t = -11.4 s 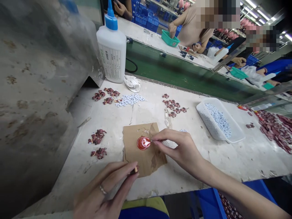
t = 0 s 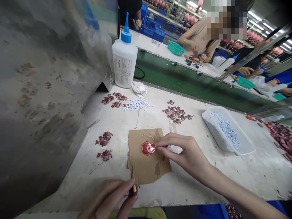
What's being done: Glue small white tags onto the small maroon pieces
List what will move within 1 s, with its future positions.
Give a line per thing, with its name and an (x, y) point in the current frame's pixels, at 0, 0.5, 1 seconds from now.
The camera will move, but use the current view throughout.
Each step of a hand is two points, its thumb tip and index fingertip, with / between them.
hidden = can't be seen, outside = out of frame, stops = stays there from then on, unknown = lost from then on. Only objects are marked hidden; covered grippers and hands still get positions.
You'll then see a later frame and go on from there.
bunch of small maroon pieces: hidden (143, 176) (149, 176)
small white tag: (154, 146) (155, 148) (154, 173)
right hand: (159, 147)/(155, 149) (161, 151)/(157, 152) (158, 176)/(154, 179)

